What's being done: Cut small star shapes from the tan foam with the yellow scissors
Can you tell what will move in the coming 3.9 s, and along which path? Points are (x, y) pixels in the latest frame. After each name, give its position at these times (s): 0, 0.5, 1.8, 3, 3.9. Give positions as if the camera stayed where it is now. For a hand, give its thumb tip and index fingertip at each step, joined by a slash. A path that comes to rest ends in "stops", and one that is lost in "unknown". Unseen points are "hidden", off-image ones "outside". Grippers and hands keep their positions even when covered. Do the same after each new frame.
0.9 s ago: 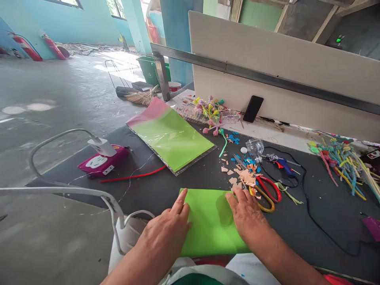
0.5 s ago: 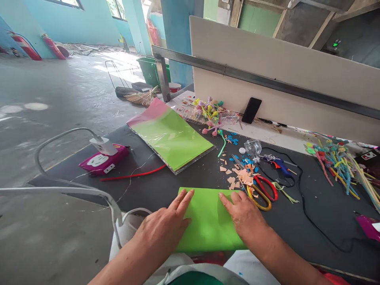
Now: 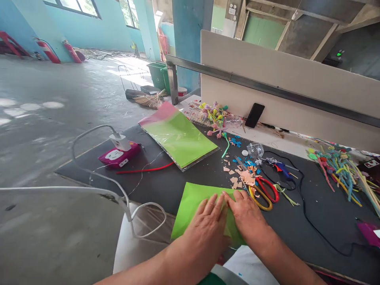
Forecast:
green paper sheet: (205, 212) (212, 214) (212, 214) (212, 214) (215, 210)
left hand: (227, 239)/(228, 204) (199, 242)/(202, 209) (196, 237)/(206, 211) (194, 234)/(204, 210) (164, 218)/(181, 201)
right hand: (235, 204)/(223, 193) (239, 204)/(223, 193) (219, 237)/(213, 212) (242, 238)/(226, 215) (242, 234)/(226, 216)

